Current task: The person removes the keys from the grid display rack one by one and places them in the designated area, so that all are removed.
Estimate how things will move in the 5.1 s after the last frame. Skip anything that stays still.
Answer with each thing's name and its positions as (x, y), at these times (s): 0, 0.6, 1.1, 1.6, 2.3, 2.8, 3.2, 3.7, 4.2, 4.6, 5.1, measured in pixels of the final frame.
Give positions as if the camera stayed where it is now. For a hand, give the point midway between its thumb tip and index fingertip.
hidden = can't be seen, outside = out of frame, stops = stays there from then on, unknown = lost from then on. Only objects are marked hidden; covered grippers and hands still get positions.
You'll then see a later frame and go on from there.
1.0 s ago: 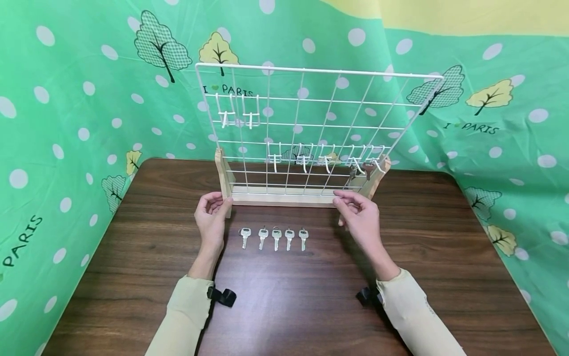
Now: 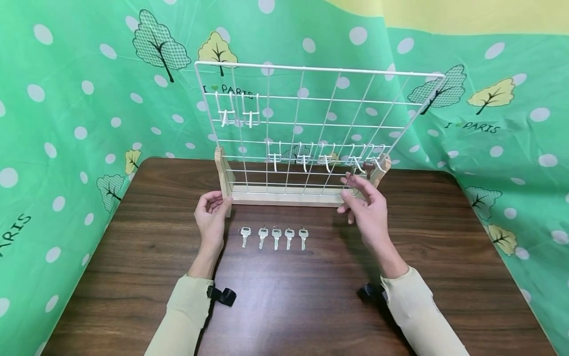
silver key with small ring: (349, 177) (353, 177) (356, 180) (360, 186) (357, 191) (353, 195) (345, 200) (335, 214) (329, 222) (328, 225) (322, 232)
right hand: (355, 183) (362, 181) (365, 179) (371, 180) (370, 186) (366, 186) (356, 194) (346, 205) (340, 214) (337, 217) (332, 225)

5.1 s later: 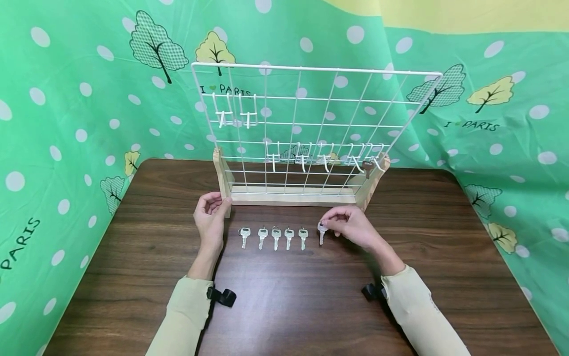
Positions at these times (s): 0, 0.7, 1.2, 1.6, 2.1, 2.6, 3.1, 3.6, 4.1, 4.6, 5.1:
right hand: (332, 225) (328, 230) (327, 230) (327, 230) (328, 230) (327, 230) (329, 230) (332, 225) (339, 212) (358, 194) (379, 181)

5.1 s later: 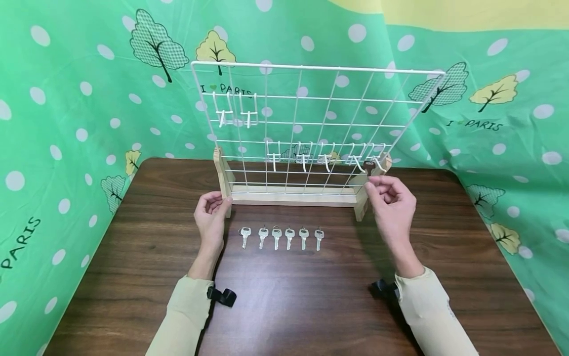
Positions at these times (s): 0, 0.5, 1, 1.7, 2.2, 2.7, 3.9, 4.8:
silver key with small ring: (369, 169) (369, 169) (369, 169) (369, 168) (370, 168) (372, 173) (380, 184) (366, 200)
right hand: (380, 181) (388, 175) (386, 169) (382, 166) (384, 168) (387, 170) (396, 180) (381, 198)

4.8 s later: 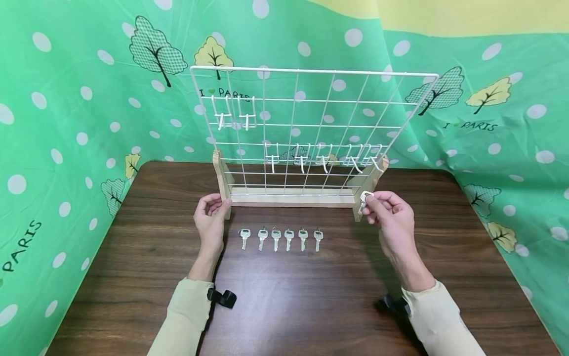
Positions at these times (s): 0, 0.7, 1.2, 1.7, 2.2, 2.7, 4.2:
silver key with small ring: (364, 201) (357, 214) (344, 225) (339, 235) (336, 238) stops
right hand: (378, 198) (369, 211) (354, 222) (350, 230) (347, 234) (346, 235) (341, 238)

